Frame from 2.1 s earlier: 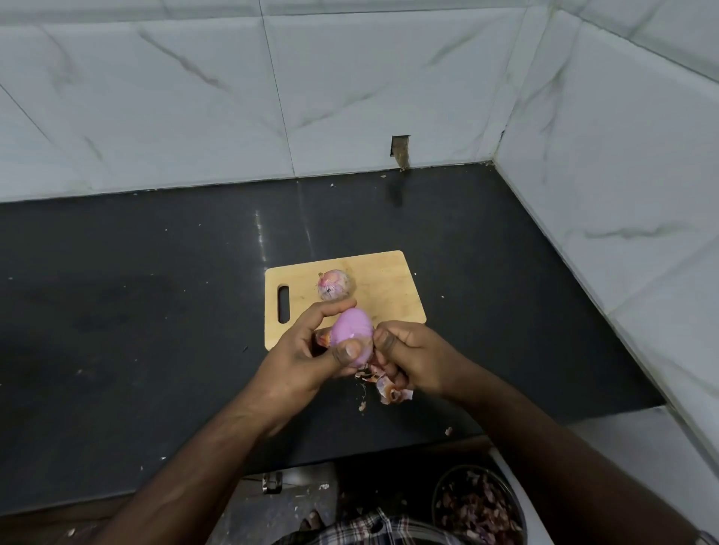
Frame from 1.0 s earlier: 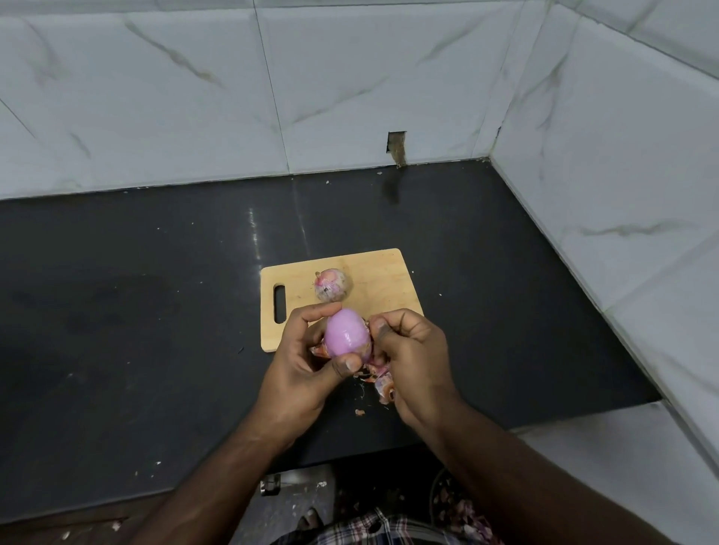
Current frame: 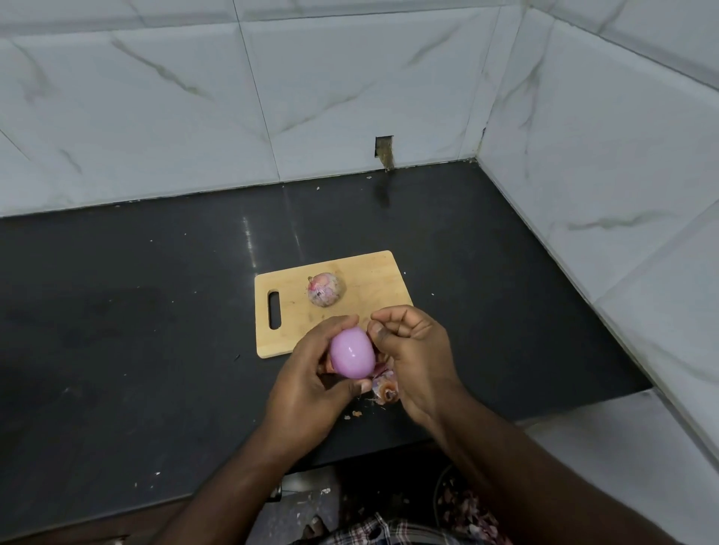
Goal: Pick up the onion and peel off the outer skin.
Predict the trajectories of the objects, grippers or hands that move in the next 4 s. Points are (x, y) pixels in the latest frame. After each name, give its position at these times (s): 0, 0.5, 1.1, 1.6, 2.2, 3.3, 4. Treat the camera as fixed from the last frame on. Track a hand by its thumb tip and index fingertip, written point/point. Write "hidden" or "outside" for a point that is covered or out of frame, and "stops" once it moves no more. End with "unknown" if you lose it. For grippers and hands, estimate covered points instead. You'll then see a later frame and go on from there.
partly peeled purple onion: (352, 353) (357, 345) (327, 347) (337, 353) (333, 352) (331, 346) (331, 344)
left hand: (369, 386)/(357, 320) (381, 377)/(357, 307) (340, 361)/(336, 332) (337, 353)/(352, 340) (337, 350)/(344, 337) (329, 339)/(344, 336) (312, 321)/(349, 343)
right hand: (367, 327)/(369, 322) (378, 320)/(373, 320) (371, 337)/(363, 337) (365, 335)/(358, 339) (355, 344)/(345, 329) (354, 338)/(356, 344) (382, 346)/(384, 346)

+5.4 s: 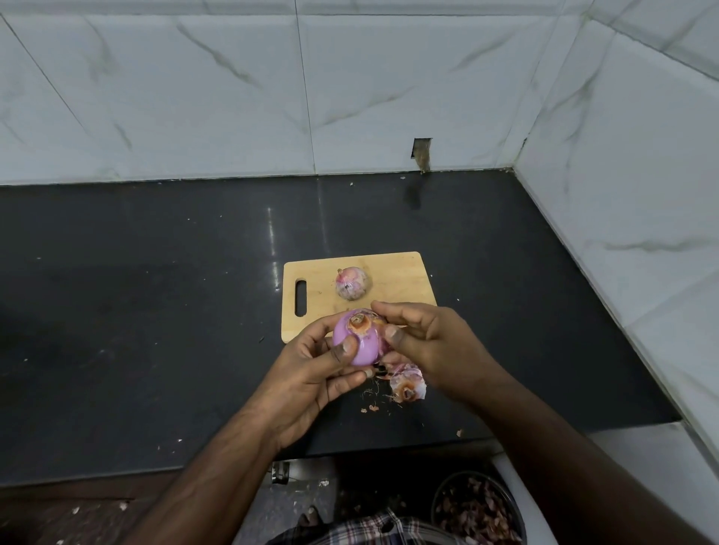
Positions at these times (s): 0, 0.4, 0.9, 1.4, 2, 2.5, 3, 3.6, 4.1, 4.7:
partly peeled purple onion: (359, 337) (356, 336) (341, 320) (344, 335) (354, 347) (357, 344) (349, 351) (346, 349) (345, 351) (344, 345)
left hand: (360, 342)/(367, 320) (362, 339)/(361, 318) (336, 319)/(345, 314) (346, 329)/(352, 310) (369, 379)/(366, 325) (372, 377)/(369, 318) (362, 366)/(364, 319) (357, 363)/(362, 318) (354, 361)/(363, 324) (354, 352)/(360, 321)
right hand: (383, 333)/(372, 303) (386, 329)/(374, 309) (382, 349)/(378, 347) (383, 330)/(381, 292) (368, 333)/(363, 318) (373, 336)/(359, 315) (372, 354)/(365, 339) (366, 355)/(367, 339) (364, 360)/(361, 340) (365, 352)/(358, 339)

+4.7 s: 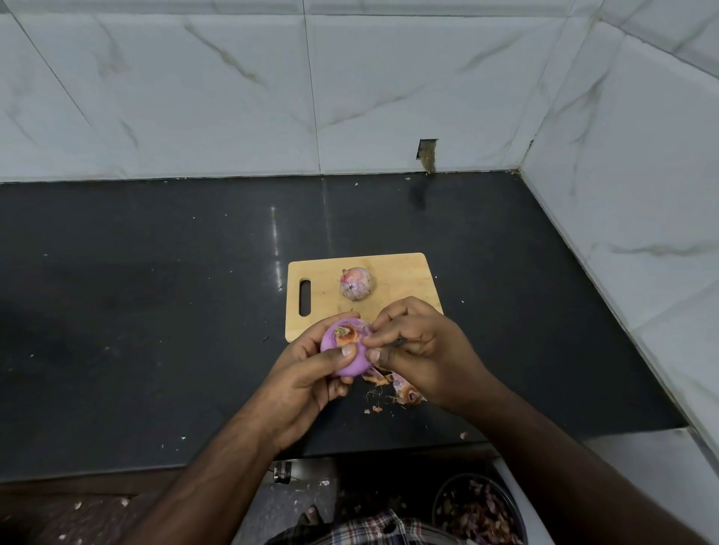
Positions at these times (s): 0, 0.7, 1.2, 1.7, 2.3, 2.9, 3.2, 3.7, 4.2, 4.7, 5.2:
partly peeled purple onion: (348, 346) (352, 347) (351, 345) (350, 341) (351, 339) (352, 340) (352, 340) (349, 337) (341, 329) (352, 332) (349, 333)
left hand: (359, 353)/(365, 322) (364, 354)/(368, 327) (364, 347)/(369, 325) (350, 329)/(362, 320) (341, 307)/(376, 343) (341, 303)/(368, 359) (342, 303)/(366, 362) (337, 301)/(360, 361) (325, 296)/(349, 350) (345, 297)/(378, 346) (345, 298)/(378, 344)
right hand: (370, 354)/(363, 341) (371, 350)/(371, 336) (375, 350)/(370, 332) (363, 359)/(354, 318) (373, 328)/(373, 316) (367, 343)/(361, 321) (367, 346)/(362, 328) (367, 341)/(367, 326) (372, 347)/(363, 336) (367, 334)/(363, 329) (365, 336)/(359, 331)

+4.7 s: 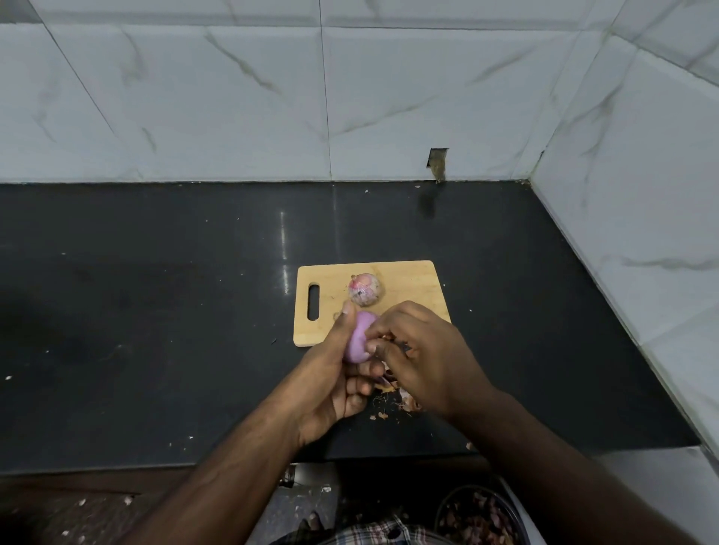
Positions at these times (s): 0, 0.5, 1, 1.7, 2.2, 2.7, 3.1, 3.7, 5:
partly peeled purple onion: (361, 337) (357, 339) (352, 327) (350, 328) (346, 340) (354, 346) (356, 349) (359, 350) (362, 353)
left hand: (355, 303)/(386, 352) (355, 304)/(386, 350) (345, 293)/(372, 341) (347, 307)/(379, 339) (354, 355)/(364, 329) (357, 361)/(367, 316) (356, 363)/(373, 339) (354, 362)/(377, 339) (350, 344)/(377, 349)
right hand: (375, 340)/(372, 334) (374, 342)/(368, 337) (392, 344)/(375, 341) (388, 348)/(376, 341) (396, 354)/(390, 342) (361, 361)/(362, 312) (368, 337)/(366, 317) (382, 331)/(373, 317) (394, 329)/(375, 323)

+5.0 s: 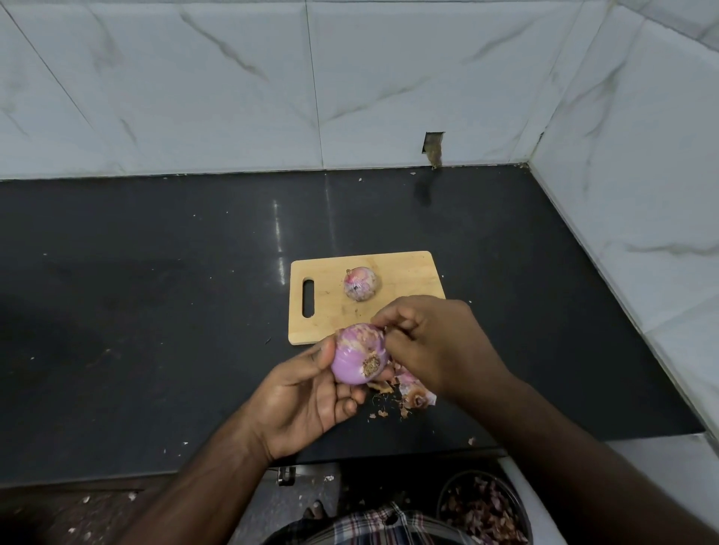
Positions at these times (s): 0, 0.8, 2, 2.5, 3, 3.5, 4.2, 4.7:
partly peeled purple onion: (359, 354) (364, 353) (357, 354) (356, 356) (356, 347) (344, 355) (345, 361) (339, 354)
left hand: (346, 347)/(375, 349) (343, 335)/(364, 320) (378, 379)/(377, 340) (382, 378)/(370, 340) (380, 371)/(374, 332) (342, 352)/(362, 345) (341, 313)/(360, 378) (332, 313)/(348, 375)
right hand: (392, 328)/(372, 322) (382, 349)/(375, 328) (383, 352)/(373, 336) (374, 353)/(374, 342) (417, 345)/(397, 343) (375, 376)/(369, 323) (348, 384)/(345, 339) (347, 366)/(347, 330)

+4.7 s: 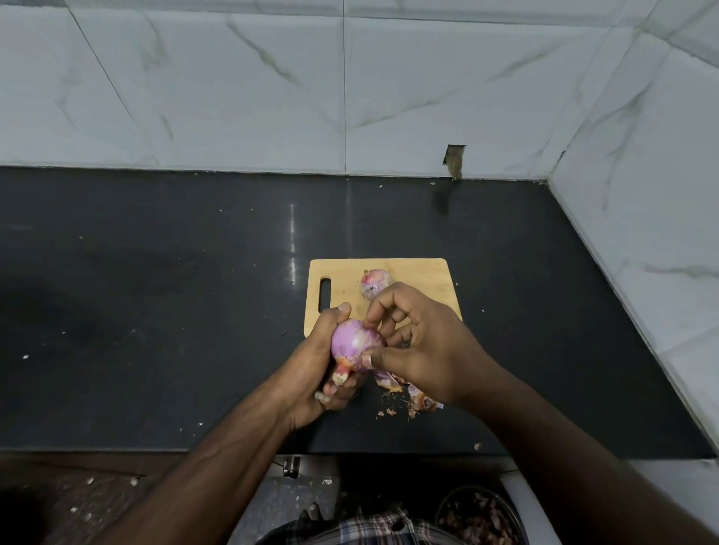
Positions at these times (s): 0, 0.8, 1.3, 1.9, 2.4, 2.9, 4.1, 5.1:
partly peeled purple onion: (356, 346) (360, 351) (356, 342) (355, 340) (363, 353) (367, 356) (374, 364) (370, 363)
left hand: (352, 307)/(363, 368) (359, 312)/(366, 374) (354, 305)/(365, 366) (352, 303)/(372, 361) (362, 321)/(389, 350) (366, 335)/(378, 342) (369, 344)/(386, 347) (366, 342)/(383, 349)
right hand: (364, 357)/(366, 323) (372, 355)/(377, 328) (370, 356)/(376, 328) (381, 345)/(390, 330) (418, 353)/(403, 348) (388, 342)/(377, 321) (399, 335)/(383, 327) (397, 335)/(380, 331)

